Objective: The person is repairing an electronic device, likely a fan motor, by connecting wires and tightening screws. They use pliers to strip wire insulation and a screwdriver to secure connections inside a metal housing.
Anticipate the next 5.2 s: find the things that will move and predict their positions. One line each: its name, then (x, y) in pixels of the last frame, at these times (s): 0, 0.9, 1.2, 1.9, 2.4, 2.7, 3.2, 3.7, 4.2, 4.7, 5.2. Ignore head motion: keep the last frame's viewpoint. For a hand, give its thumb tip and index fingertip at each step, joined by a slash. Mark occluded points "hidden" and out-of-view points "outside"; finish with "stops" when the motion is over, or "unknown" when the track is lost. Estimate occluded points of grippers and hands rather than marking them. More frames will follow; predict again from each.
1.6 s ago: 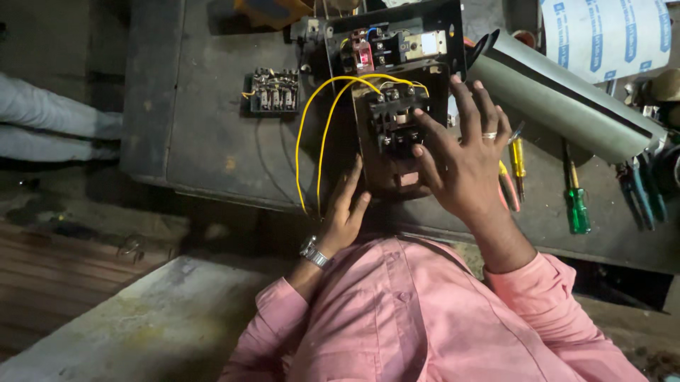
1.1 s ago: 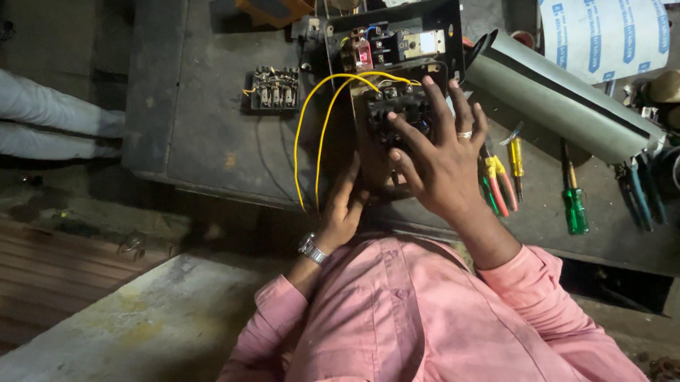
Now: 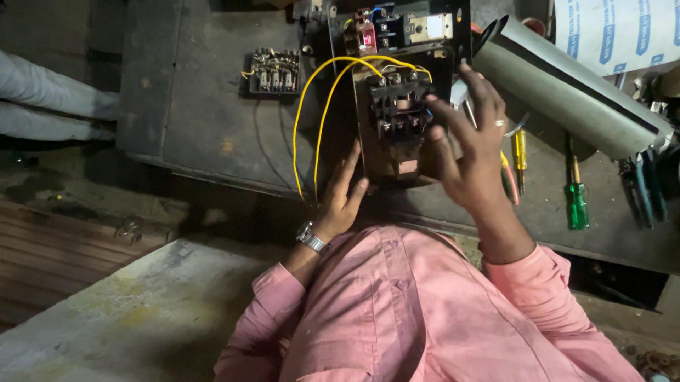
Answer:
metal housing with black contactor and yellow wires: (403, 117) (393, 120) (397, 119) (380, 114) (398, 115) (450, 135) (450, 135) (450, 135) (507, 117) stops
large green-handled screwdriver: (575, 187) (575, 187) (575, 187) (575, 187) (620, 195) (627, 222) (499, 249) (560, 250) (557, 237) stops
left hand: (366, 181)/(357, 143) (358, 160)/(348, 132) (360, 161)/(350, 133) (345, 168)/(331, 143) (357, 165)/(342, 138) (378, 185)/(385, 178) (407, 232)/(410, 227) (412, 181)/(392, 136) (418, 182)/(390, 128) stops
right hand: (433, 127)/(429, 100) (453, 149)/(455, 124) (496, 158)/(500, 137) (470, 149)/(477, 123) (614, 214)/(635, 207) (613, 254)/(632, 242) (495, 281)/(505, 269) (559, 276)/(581, 275) (553, 261)/(578, 259) (545, 258)/(575, 259) (544, 257)/(574, 258)

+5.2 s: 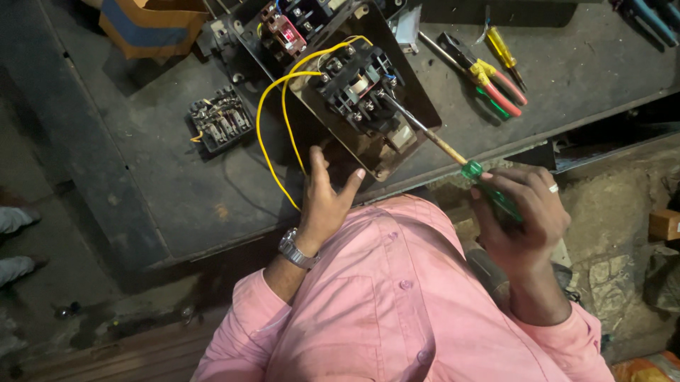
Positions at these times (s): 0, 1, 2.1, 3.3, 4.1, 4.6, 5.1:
metal housing with black contactor and yellow wires: (365, 93) (363, 92) (367, 107) (385, 120) (369, 125) (377, 101) (382, 94)
large green-handled screwdriver: (463, 162) (460, 160) (476, 170) (486, 169) (493, 167) (491, 152) (489, 148)
left hand: (361, 176)/(316, 143) (359, 175)/(313, 144) (356, 185)/(313, 154) (346, 197)/(317, 166) (345, 198)/(309, 170) (367, 170)/(346, 141) (371, 164)/(348, 142)
right hand: (474, 186)/(490, 176) (476, 184)/(488, 170) (477, 193)/(502, 182) (467, 197)/(484, 185) (470, 216)/(479, 183) (494, 196)/(493, 169) (490, 186)/(504, 177)

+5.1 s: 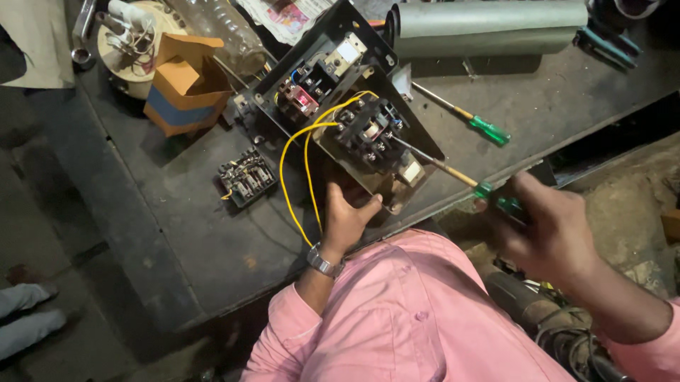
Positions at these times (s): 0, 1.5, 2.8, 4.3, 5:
metal housing with black contactor and yellow wires: (378, 140) (395, 127) (361, 141) (346, 170) (340, 162)
large green-handled screwdriver: (474, 185) (472, 193) (437, 190) (424, 204) (420, 203)
left hand: (380, 198)/(357, 180) (389, 186)/(367, 150) (362, 196)/(344, 176) (354, 218)/(333, 198) (346, 220)/(331, 204)
right hand: (490, 214)/(502, 204) (479, 214)/(495, 206) (452, 219)/(453, 202) (449, 240)/(439, 213) (444, 241)/(440, 221)

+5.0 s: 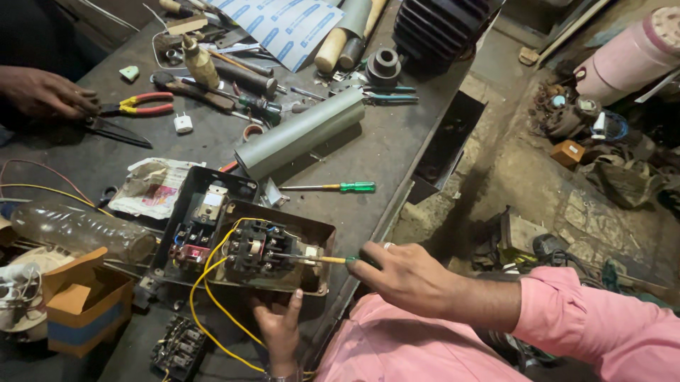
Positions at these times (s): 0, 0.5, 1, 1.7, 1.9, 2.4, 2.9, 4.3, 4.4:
metal housing with black contactor and yellow wires: (272, 249) (274, 252) (280, 254) (278, 255) (281, 238) (291, 217) (294, 218) (282, 247) (280, 247)
large green-handled screwdriver: (338, 260) (338, 259) (338, 262) (337, 265) (341, 260) (352, 267) (350, 263) (337, 271) (336, 272)
left hand: (301, 299)/(280, 291) (304, 298)/(279, 289) (306, 298)/(274, 282) (308, 293)/(273, 280) (305, 280)/(280, 265) (308, 270)/(280, 251) (309, 271)/(286, 250) (303, 289)/(275, 274) (301, 289)/(274, 275)
right hand: (373, 282)/(361, 267) (376, 285)/(357, 268) (381, 287)/(361, 268) (349, 271)/(348, 247) (360, 279)/(363, 258) (372, 288)/(368, 268) (369, 278)/(366, 267) (359, 290)/(356, 278) (357, 290)/(349, 275)

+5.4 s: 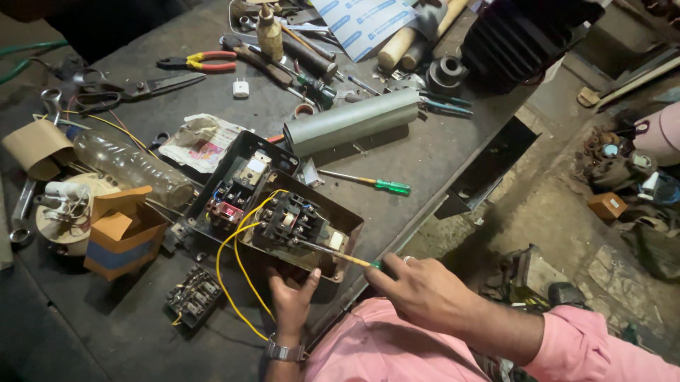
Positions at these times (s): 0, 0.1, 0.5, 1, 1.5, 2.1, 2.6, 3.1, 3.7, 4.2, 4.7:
metal housing with black contactor and yellow wires: (300, 227) (300, 227) (301, 225) (295, 220) (308, 219) (317, 233) (322, 236) (317, 234) (312, 238) (304, 242) (303, 235)
large green-handled screwdriver: (361, 263) (361, 264) (364, 263) (364, 253) (382, 167) (349, 179) stops
slim green-handled screwdriver: (367, 180) (367, 180) (367, 180) (367, 180) (367, 180) (367, 180) (367, 180) (367, 180) (367, 180) (367, 180) (328, 198)
left hand: (317, 274)/(291, 254) (317, 273)/(292, 254) (320, 271)/(298, 256) (315, 263)/(294, 257) (320, 269)/(279, 245) (332, 287)/(286, 262) (323, 285)/(291, 270) (311, 276)/(297, 270) (303, 274)/(283, 266) (313, 265)/(283, 259) (310, 262)/(282, 258)
right hand: (397, 298)/(376, 272) (393, 300)/(378, 276) (370, 274)/(378, 266) (376, 264)/(381, 231) (377, 191)/(375, 178) (323, 254)/(299, 240) (336, 214)/(325, 204) (338, 209)/(324, 200) (333, 223)/(320, 203) (325, 246)/(314, 205) (362, 194)/(356, 177)

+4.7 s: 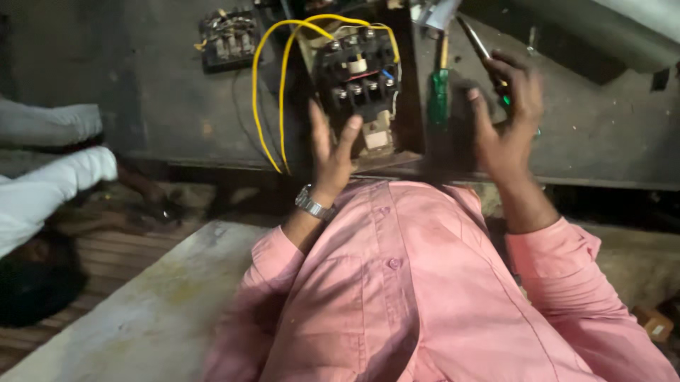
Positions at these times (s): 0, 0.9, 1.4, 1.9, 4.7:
metal housing with black contactor and yellow wires: (363, 85) (385, 49) (383, 56) (380, 52) (376, 61)
slim green-handled screwdriver: (497, 79) (523, 122) (507, 129) (478, 96) hidden
left hand: (354, 123)/(319, 91) (372, 63)/(343, 41) (364, 37)/(331, 31) (352, 29)/(338, 10) (337, 19)/(328, 3)
right hand: (475, 95)/(490, 67) (527, 146)/(543, 131) (514, 149)/(523, 137) (481, 129)/(489, 102) (471, 121)/(473, 91)

